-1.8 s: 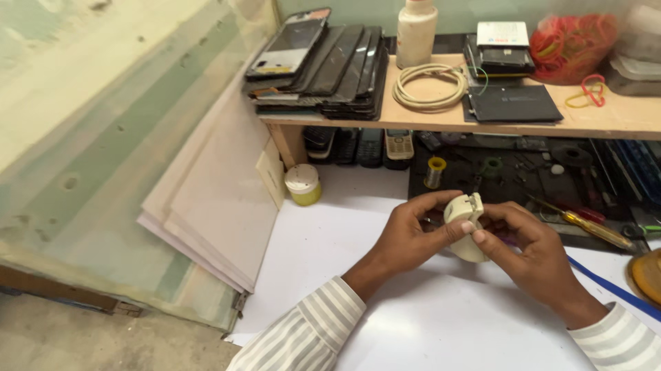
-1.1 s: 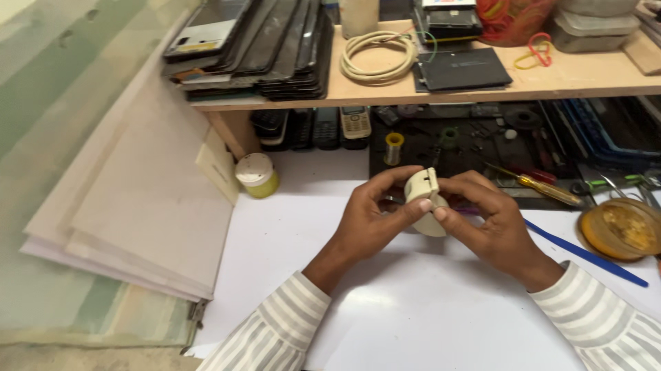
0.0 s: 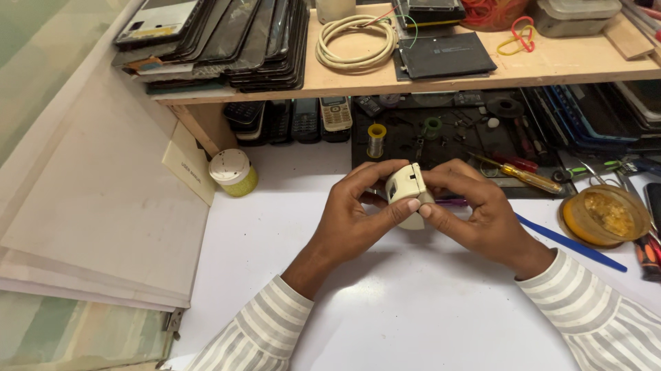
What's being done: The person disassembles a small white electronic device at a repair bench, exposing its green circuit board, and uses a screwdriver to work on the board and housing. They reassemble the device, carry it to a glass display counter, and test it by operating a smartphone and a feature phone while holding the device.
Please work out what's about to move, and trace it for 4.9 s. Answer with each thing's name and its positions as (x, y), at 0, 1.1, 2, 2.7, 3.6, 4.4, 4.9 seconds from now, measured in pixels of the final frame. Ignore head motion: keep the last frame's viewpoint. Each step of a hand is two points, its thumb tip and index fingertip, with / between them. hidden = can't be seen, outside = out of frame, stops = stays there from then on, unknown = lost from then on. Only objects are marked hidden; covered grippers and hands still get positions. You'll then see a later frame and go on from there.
small white curved electronic device: (409, 192) (406, 193) (412, 190) (410, 192) (407, 187) (406, 248) (445, 346)
left hand: (415, 206)/(409, 167) (430, 210)/(398, 180) (424, 208)/(412, 164) (421, 208)/(410, 167) (423, 196)/(405, 173) (415, 244)/(406, 262) (419, 307)/(414, 330)
right hand: (423, 213)/(415, 180) (408, 237)/(403, 195) (430, 214)/(413, 190) (431, 213)/(416, 184) (409, 231)/(408, 196) (422, 196)/(427, 195) (495, 307)/(463, 314)

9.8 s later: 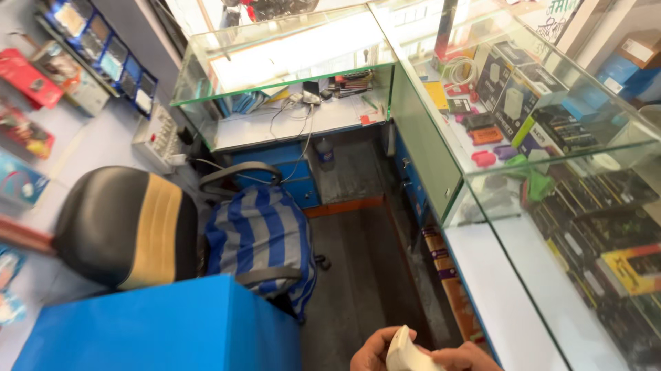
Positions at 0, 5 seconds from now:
right hand: (444, 364)/(440, 343) (443, 144)/(442, 141)

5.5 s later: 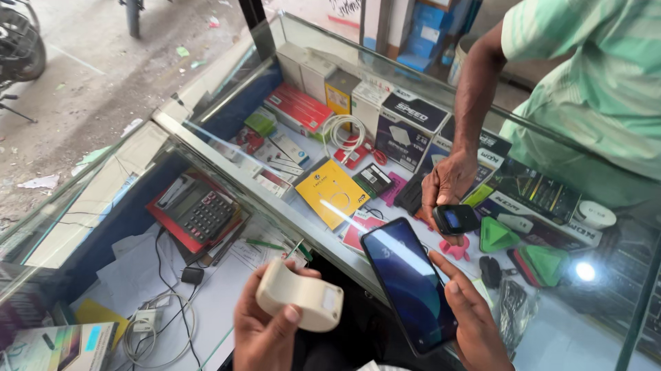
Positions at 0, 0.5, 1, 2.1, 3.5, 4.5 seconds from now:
small white curved electronic device: (299, 297) (360, 171) (392, 173) (399, 131) (403, 132) (408, 131)
black touchscreen smartphone: (410, 285) (414, 218) (401, 178) (394, 148) stops
left hand: (295, 309)/(289, 266) (352, 172)/(359, 148) (388, 167)/(403, 157) (387, 123)/(418, 111) (391, 123)/(421, 114) (398, 124)/(427, 109)
right hand: (453, 282)/(433, 258) (433, 260)/(454, 242) (394, 264)/(457, 236) (420, 254)/(452, 241) (409, 260)/(438, 248) (440, 268)/(457, 267)

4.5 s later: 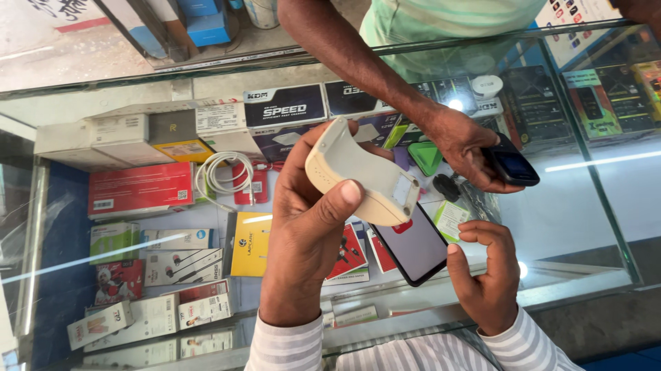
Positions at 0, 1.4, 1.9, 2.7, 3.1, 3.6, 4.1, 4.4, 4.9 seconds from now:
small white curved electronic device: (362, 177) (413, 207) (407, 207) (405, 220) (380, 198) (347, 191) stops
left hand: (355, 187)/(349, 124) (424, 228)/(412, 159) (412, 224)/(404, 159) (413, 227)/(403, 173) (378, 197)/(369, 149) (338, 181)/(328, 140) stops
right hand: (452, 247)/(468, 236) (436, 240)/(436, 196) (447, 239)/(445, 203) (424, 259)/(429, 215) (442, 255)/(456, 197) (456, 240)/(449, 223) (443, 238)/(423, 221) (438, 235)/(419, 215) (429, 221)/(417, 194)

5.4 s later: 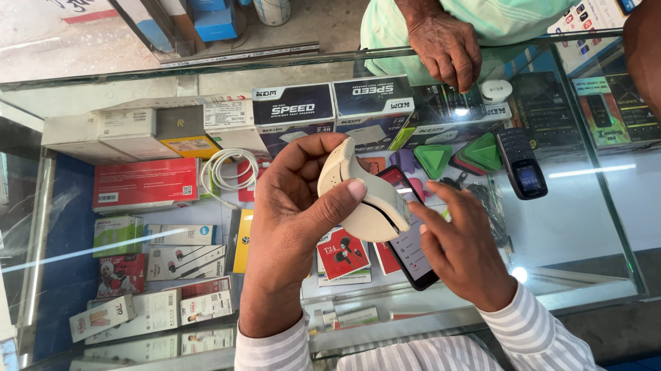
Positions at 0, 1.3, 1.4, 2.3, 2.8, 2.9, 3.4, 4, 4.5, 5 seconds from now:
black keypad feature phone: (522, 164) (522, 164) (523, 166) (489, 200) (480, 203) (480, 202) (478, 204) (485, 199) (481, 199) (470, 191)
right hand: (424, 230)/(415, 203) (511, 184)/(543, 171) (506, 187)/(534, 180) (496, 224)/(473, 187) (495, 226)/(468, 187) (494, 226)/(467, 186) (493, 225)/(464, 192) (478, 220)/(467, 196) (468, 219)/(464, 197) (485, 214)/(458, 182)

